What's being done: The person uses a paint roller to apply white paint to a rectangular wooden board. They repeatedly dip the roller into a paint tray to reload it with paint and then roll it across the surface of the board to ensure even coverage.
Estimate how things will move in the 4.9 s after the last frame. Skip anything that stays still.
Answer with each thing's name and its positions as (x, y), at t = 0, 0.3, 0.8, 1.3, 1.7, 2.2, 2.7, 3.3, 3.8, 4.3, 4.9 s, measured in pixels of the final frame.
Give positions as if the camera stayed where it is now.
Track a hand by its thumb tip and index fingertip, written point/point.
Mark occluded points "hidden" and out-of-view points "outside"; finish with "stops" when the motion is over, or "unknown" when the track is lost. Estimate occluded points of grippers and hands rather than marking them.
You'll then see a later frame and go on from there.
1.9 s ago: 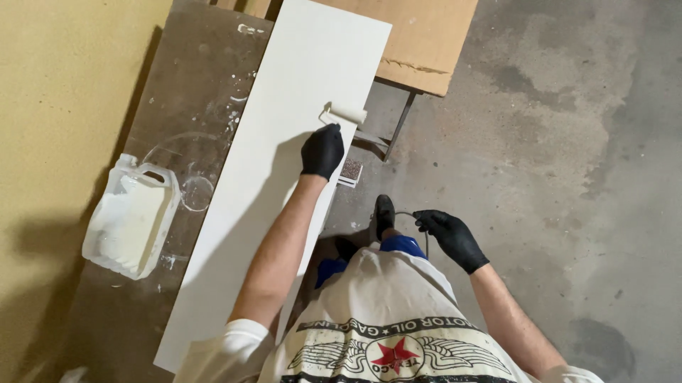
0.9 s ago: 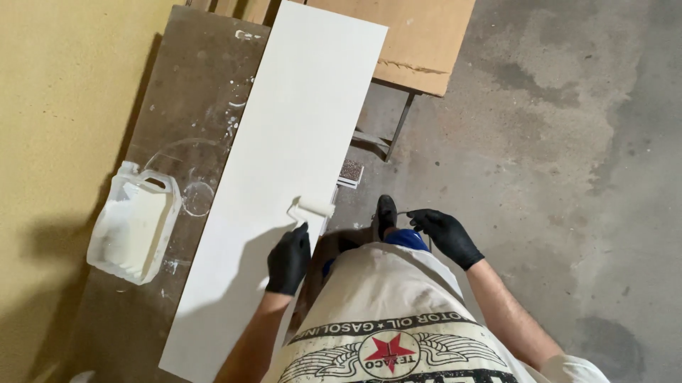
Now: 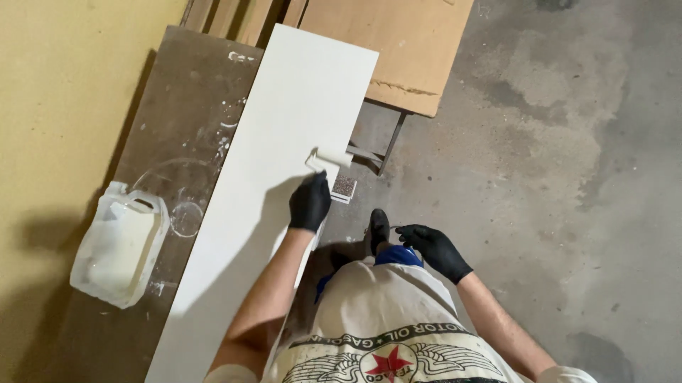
small white paint roller: (332, 157) (361, 65) (366, 48) (313, 177) (273, 297) (320, 120) (323, 98) (251, 270) (316, 65) (270, 175) (253, 193)
left hand: (323, 182)/(324, 173) (351, 82)/(352, 79) (354, 63)/(355, 65) (302, 201)/(303, 190) (266, 331)/(264, 315) (314, 135)/(316, 131) (312, 113)/(315, 116) (241, 299)/(241, 286) (304, 81)/(309, 84) (258, 197)/(261, 188) (243, 213)/(246, 205)
right hand: (410, 236)/(401, 230) (431, 227)/(422, 220) (446, 208)/(433, 203) (408, 237)/(397, 230) (357, 302)/(347, 297) (367, 286)/(357, 275) (393, 263)/(383, 258) (342, 317)/(335, 305) (387, 271)/(378, 265) (371, 277)/(363, 273) (344, 311)/(335, 302)

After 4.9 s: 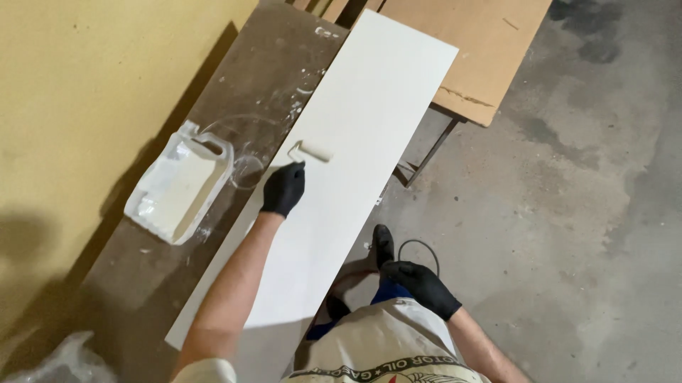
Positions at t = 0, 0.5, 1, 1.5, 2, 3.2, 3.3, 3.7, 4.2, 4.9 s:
small white paint roller: (314, 152) (374, 30) (277, 199) (312, 116) (352, 30) (269, 184) (250, 220) (239, 241) (214, 291) (202, 293)
left hand: (303, 168)/(304, 163) (360, 38)/(362, 43) (260, 224)/(265, 214) (299, 130)/(302, 137) (340, 40)/(342, 47) (257, 203)/(261, 199) (237, 245)/(240, 241) (225, 264)/(227, 259) (200, 319)/(204, 305) (188, 322)/(190, 314)
right hand: (397, 270)/(387, 262) (435, 240)/(424, 235) (390, 276)/(384, 269) (400, 268)/(389, 258) (439, 239)/(427, 235) (378, 302)/(368, 298) (377, 299)/(367, 294) (338, 337)/(334, 326) outside/(304, 379) (323, 376)/(316, 365)

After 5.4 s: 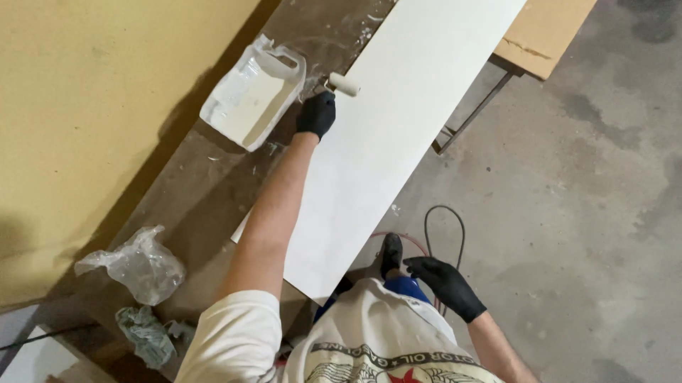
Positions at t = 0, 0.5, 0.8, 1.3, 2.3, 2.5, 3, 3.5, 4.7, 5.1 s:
small white paint roller: (342, 85) (272, 216) (336, 122) (280, 215) (304, 200) (351, 139) (312, 139) (251, 83) stops
left hand: (332, 98)/(335, 97) (259, 242)/(259, 234) (325, 135)/(326, 136) (265, 238)/(267, 231) (289, 221)/(292, 214) (340, 156)/(341, 151) (329, 193)/(290, 172) (262, 140)/(225, 139) (269, 132)/(232, 126) (266, 131)/(230, 125)
right hand: (417, 269)/(409, 262) (406, 273)/(404, 260) (411, 277)/(407, 268) (411, 265)/(403, 259) (410, 271)/(402, 264) (410, 266)/(401, 262) (324, 180)/(323, 172) (269, 92)/(270, 88) (265, 98)/(261, 93) (263, 97)/(258, 91)

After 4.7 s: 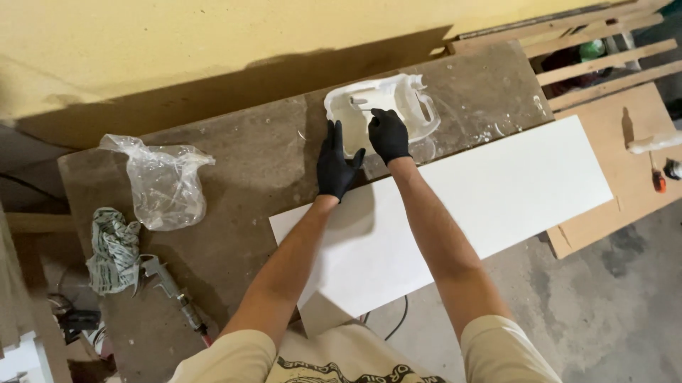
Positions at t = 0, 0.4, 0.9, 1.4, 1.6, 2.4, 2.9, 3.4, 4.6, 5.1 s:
small white paint roller: (364, 99) (368, 98) (364, 106) (370, 98) (363, 104) (369, 100) (426, 199) (404, 255) (322, 260) (402, 260)
left hand: (363, 150)/(338, 121) (363, 148)/(338, 120) (364, 149)/(339, 120) (364, 149)/(339, 120) (364, 149)/(339, 120) (362, 148)/(338, 119) (352, 156)/(330, 128) (374, 284)/(392, 265) (294, 272)/(297, 267) (380, 272)/(387, 265)
right hand: (375, 118)/(372, 110) (373, 115)/(371, 106) (371, 120)/(368, 114) (373, 115)/(372, 106) (370, 119)/(367, 113) (376, 118)/(374, 110) (416, 241)/(407, 230) (384, 298)/(383, 285) (390, 369)/(384, 360) outside/(394, 374)

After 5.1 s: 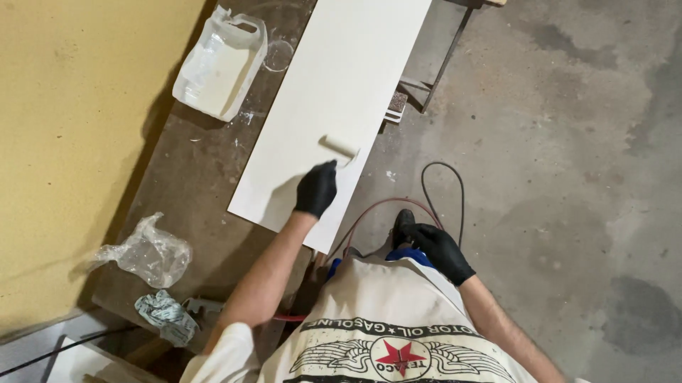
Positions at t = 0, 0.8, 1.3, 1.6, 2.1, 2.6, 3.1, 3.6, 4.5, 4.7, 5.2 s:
small white paint roller: (340, 147) (354, 114) (353, 133) (372, 104) (363, 121) (362, 132) (357, 141) (316, 240) (323, 238) (324, 230) (298, 239)
left hand: (332, 171)/(336, 162) (347, 137)/(350, 128) (344, 156)/(347, 147) (365, 125)/(368, 117) (356, 145)/(358, 137) (354, 157)/(355, 149) (351, 167)/(353, 156) (307, 272)/(310, 261) (316, 268)/(318, 255) (317, 259)/(320, 246) (291, 273)/(291, 258)
right hand: (409, 229)/(404, 225) (432, 219)/(426, 217) (440, 220)/(431, 215) (447, 223)/(440, 223) (448, 218)/(440, 218) (457, 217)/(450, 215) (437, 219)/(429, 218) (410, 249)/(405, 249) (400, 260)/(397, 258) stops

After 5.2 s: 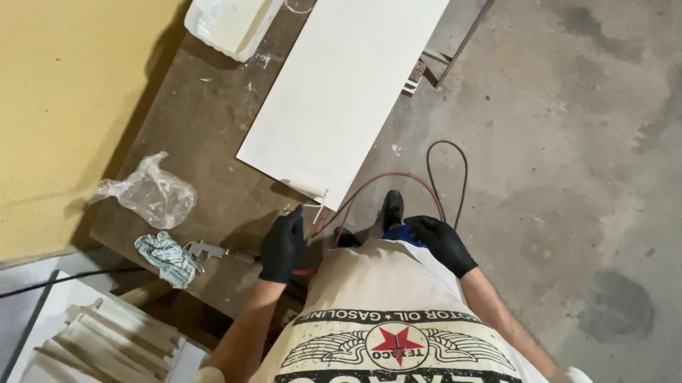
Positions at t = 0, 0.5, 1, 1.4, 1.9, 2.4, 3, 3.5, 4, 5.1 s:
small white paint roller: (308, 188) (334, 121) (338, 90) (294, 179) (300, 108) (309, 93) (266, 141) (259, 162) (282, 122) (271, 113)
left hand: (298, 222)/(300, 207) (327, 147)/(329, 137) (333, 117)/(333, 106) (285, 210)/(287, 197) (295, 132)/(298, 127) (303, 116)/(305, 111) (254, 165)/(260, 159) (245, 185)/(252, 179) (276, 142)/(280, 140) (260, 135)/(263, 132)
right hand: (411, 223)/(405, 223) (414, 210)/(408, 209) (403, 206)/(399, 205) (401, 201)/(396, 202) (404, 207)/(400, 207) (403, 204)/(401, 206) (397, 203)/(393, 203) (396, 199)/(391, 204) (395, 202)/(390, 204) (389, 206)/(387, 207)

